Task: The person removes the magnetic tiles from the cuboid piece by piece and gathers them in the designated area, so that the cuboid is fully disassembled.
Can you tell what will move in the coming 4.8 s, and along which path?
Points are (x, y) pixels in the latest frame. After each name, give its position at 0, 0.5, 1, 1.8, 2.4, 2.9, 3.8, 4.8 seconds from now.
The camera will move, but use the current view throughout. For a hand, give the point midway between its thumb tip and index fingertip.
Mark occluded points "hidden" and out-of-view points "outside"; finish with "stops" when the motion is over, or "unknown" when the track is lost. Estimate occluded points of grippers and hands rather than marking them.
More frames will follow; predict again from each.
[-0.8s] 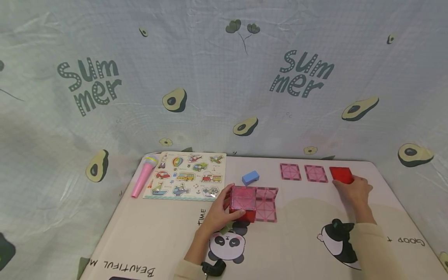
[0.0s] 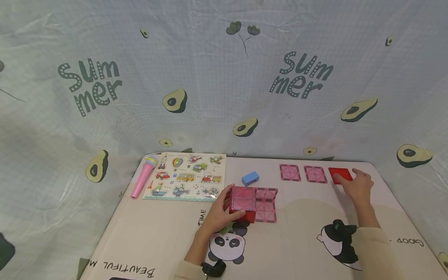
right hand: (344, 173) (343, 172) (334, 173) (311, 175) (292, 182) (280, 186) (269, 194) (268, 196)

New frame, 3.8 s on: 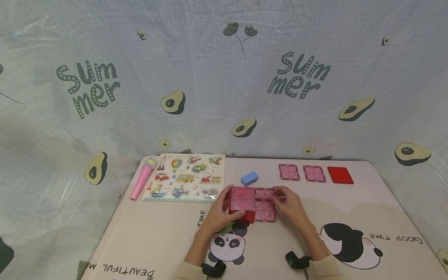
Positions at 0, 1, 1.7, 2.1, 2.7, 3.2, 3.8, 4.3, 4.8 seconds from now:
pink square magnetic tile: (265, 194) (265, 193) (266, 191) (267, 187) (275, 185) (286, 189) (294, 192) stops
right hand: (268, 194) (267, 196) (269, 194) (271, 192) (279, 190) (291, 190) (300, 193) (301, 192) (299, 195)

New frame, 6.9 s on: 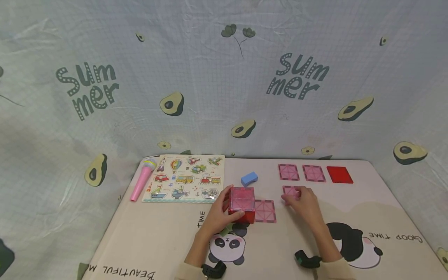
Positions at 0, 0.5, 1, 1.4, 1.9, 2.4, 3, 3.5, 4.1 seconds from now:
right hand: (287, 193) (276, 199) (268, 205) (264, 209) (263, 211) (264, 212) (266, 209) (268, 208) (272, 205)

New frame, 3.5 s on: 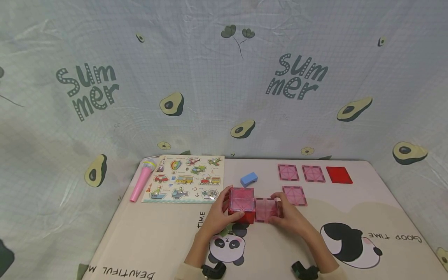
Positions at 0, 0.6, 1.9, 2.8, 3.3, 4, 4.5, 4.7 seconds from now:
pink square magnetic tile: (267, 210) (270, 207) (295, 197) (316, 192) (322, 193) stops
right hand: (267, 208) (271, 205) (298, 196) (321, 192) (328, 191) (330, 193) (325, 196) (324, 196)

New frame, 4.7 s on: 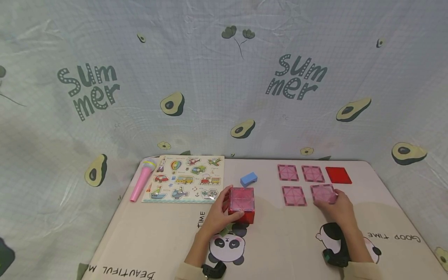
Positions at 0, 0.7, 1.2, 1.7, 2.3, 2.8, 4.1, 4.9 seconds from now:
right hand: (323, 196) (321, 198) (323, 196) (321, 190) (308, 185) (293, 183) (255, 191) (245, 195)

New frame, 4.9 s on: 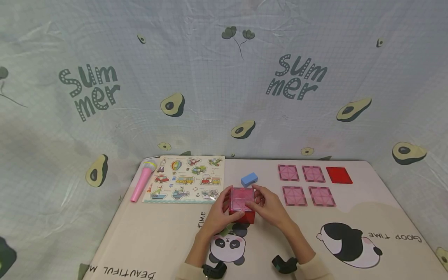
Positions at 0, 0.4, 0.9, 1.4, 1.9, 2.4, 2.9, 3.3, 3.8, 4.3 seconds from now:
pink square magnetic tile: (242, 199) (243, 199) (243, 199) (243, 198) (243, 198) (244, 198) (251, 195) (261, 193) (277, 190) (293, 189)
right hand: (246, 195) (245, 195) (245, 195) (245, 194) (246, 193) (247, 192) (255, 190) (264, 191) (281, 190) (298, 187)

